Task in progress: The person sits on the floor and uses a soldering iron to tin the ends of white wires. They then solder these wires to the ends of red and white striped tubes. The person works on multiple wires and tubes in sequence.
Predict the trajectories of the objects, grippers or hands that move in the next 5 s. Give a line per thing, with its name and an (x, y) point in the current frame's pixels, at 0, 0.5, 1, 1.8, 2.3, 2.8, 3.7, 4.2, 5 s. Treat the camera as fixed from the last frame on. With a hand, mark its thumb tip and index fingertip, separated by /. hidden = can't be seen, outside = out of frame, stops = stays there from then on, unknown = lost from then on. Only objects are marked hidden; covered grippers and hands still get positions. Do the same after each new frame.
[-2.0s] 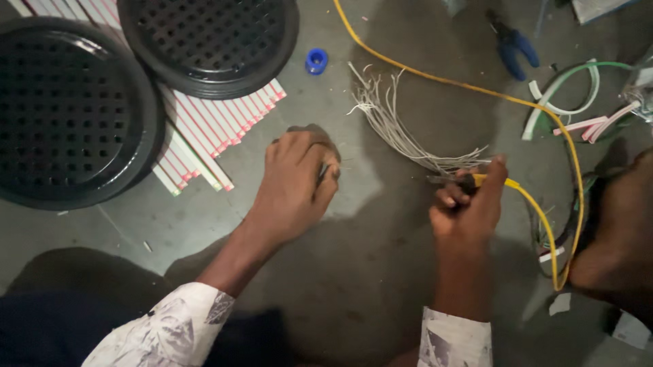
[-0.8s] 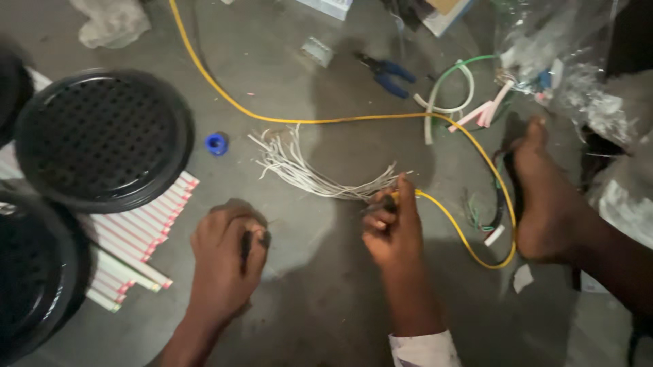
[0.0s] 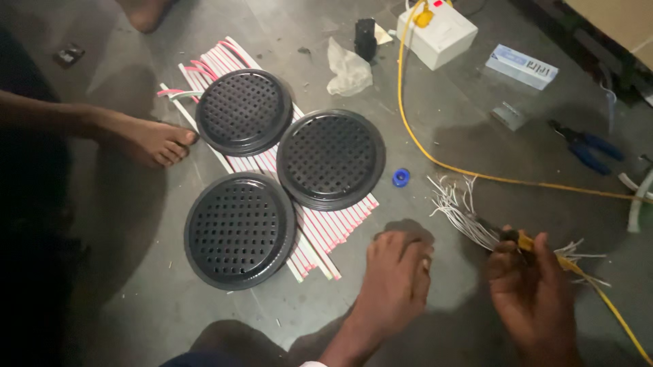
yellow-handled soldering iron: (512, 236) (486, 240) (427, 250) (365, 230) (376, 234) (375, 238) (392, 246) (387, 240) (378, 240)
left hand: (423, 264)/(428, 247) (435, 271)/(428, 246) (423, 266)/(431, 261) (379, 243)/(375, 251) (388, 247)/(378, 261) (389, 249)/(380, 263) (397, 262)/(383, 261) (396, 256)/(380, 258) (388, 253)/(374, 260)
right hand: (542, 237)/(524, 234) (521, 247)/(500, 242) (450, 270)/(432, 250) (407, 280)/(387, 307) (439, 228)/(430, 242) (444, 231)/(433, 241) (468, 206)/(459, 217) (450, 234)/(470, 209) (415, 261)/(418, 253)

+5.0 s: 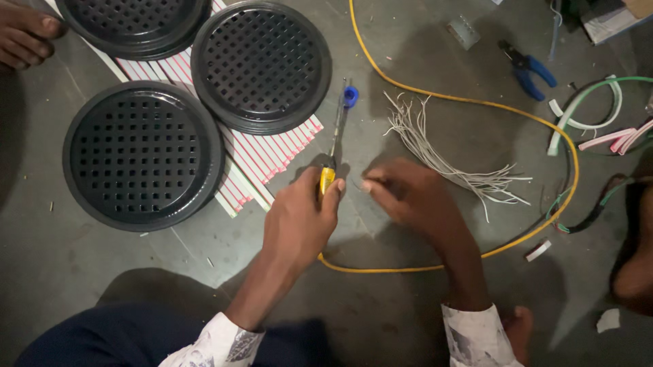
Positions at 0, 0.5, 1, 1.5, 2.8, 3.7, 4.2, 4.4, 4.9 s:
yellow-handled soldering iron: (330, 166) (331, 167) (338, 175) (339, 176) (340, 174) (341, 174) (338, 174) (340, 176) (342, 178)
short piece of solder wire: (360, 181) (372, 177) (381, 164) (381, 162) (379, 163) (384, 157) (378, 153) (377, 156) (377, 159)
left hand: (341, 181)/(324, 190) (342, 183)/(325, 187) (348, 193)/(330, 198) (349, 193)/(330, 200) (350, 192)/(331, 200) (353, 193)/(337, 193) (350, 193)/(337, 195) (353, 194)/(338, 198) (352, 197)/(333, 205)
right hand: (370, 188)/(372, 179) (380, 186)/(387, 179) (386, 170)/(392, 162) (388, 169)/(391, 161) (383, 169)/(388, 160) (384, 165)/(390, 158) (381, 163)/(386, 155) (381, 166)/(385, 158) (381, 169)/(382, 161)

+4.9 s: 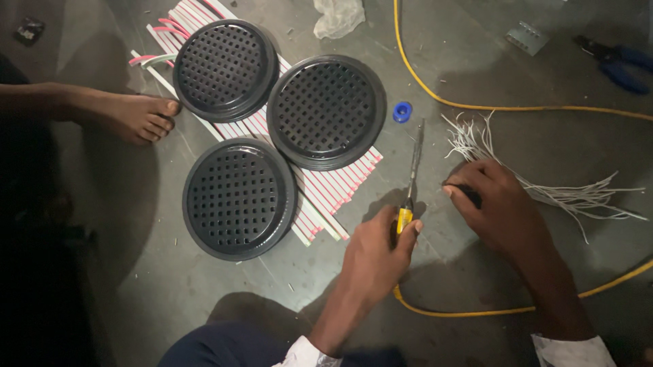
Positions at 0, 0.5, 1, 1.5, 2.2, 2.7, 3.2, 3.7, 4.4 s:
yellow-handled soldering iron: (407, 206) (405, 207) (403, 208) (403, 209) (404, 208) (403, 210) (403, 212) (406, 222) (397, 220)
left hand: (419, 224)/(401, 232) (418, 223)/(400, 231) (414, 224)/(396, 229) (416, 225)/(399, 234) (416, 226)/(399, 229) (415, 228)/(394, 235) (414, 231)/(394, 236) (418, 240)/(401, 233) (402, 237)/(388, 237)
right hand: (451, 194)/(452, 185) (449, 194)/(450, 186) (447, 195)/(449, 187) (445, 197)/(449, 189) (446, 195)/(449, 189) (451, 187)/(454, 181) (454, 186)/(456, 180) (465, 190)/(469, 182) (258, 70)/(264, 57)

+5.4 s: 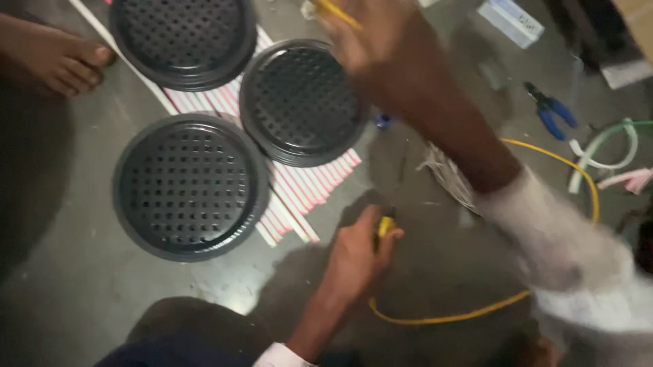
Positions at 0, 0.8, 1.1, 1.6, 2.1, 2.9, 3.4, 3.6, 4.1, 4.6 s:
yellow-handled soldering iron: (389, 215) (386, 233) (387, 239) (390, 236) stops
metal file with orange handle: (329, 8) (481, 226) (469, 221) (461, 223) (460, 225) (463, 225) (458, 221) (453, 225) (448, 211) (458, 225)
left hand: (395, 231)/(380, 220) (389, 241)/(381, 226) (389, 243)/(385, 229) (392, 243)/(387, 231) stops
right hand: (368, 44)/(379, 26) (485, 246)/(475, 224) (481, 240)/(463, 219) (467, 245)/(456, 217) (463, 245)/(457, 217) (466, 246)/(463, 217) (459, 241)/(457, 212) (456, 239)/(456, 211) (454, 235)/(451, 210) (455, 232)/(454, 208)

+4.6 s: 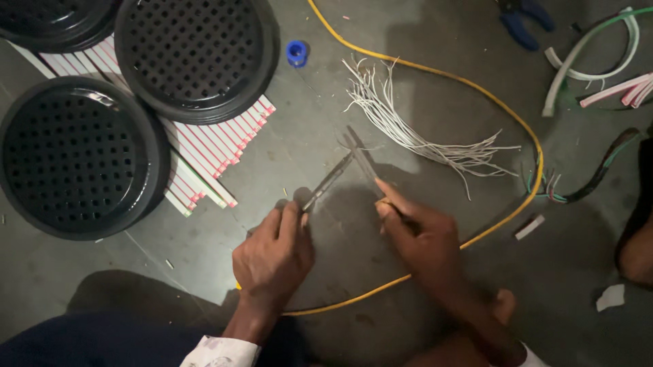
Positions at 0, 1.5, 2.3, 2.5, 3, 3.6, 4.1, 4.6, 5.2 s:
metal file with orange handle: (380, 191) (369, 174) (382, 201) (366, 176) (390, 181) (383, 186) (378, 188) (376, 185) (380, 190)
right hand: (376, 199)/(378, 171) (375, 203)/(375, 173) (378, 207)/(376, 178) (371, 198)/(371, 167) (390, 207)/(390, 175) (386, 209)/(385, 175) (384, 212)/(382, 176) (378, 203)/(379, 171) (378, 201)/(378, 172)

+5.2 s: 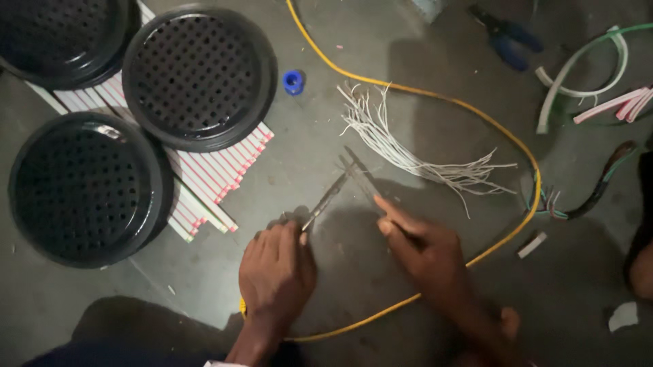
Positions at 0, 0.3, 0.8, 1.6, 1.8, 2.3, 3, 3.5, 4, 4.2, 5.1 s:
metal file with orange handle: (381, 210) (382, 215) (370, 194) (393, 207) (387, 207) (376, 203) (370, 195) (385, 216) (372, 193) (383, 214) (381, 211)
right hand: (379, 222)/(378, 192) (383, 225)/(380, 195) (379, 220)/(375, 190) (397, 231)/(393, 198) (393, 233)/(389, 200) (382, 225)/(379, 196) (381, 224)/(374, 198) (382, 222)/(377, 192) (376, 219)/(370, 189) (380, 221)/(374, 192) (391, 230)/(386, 200)

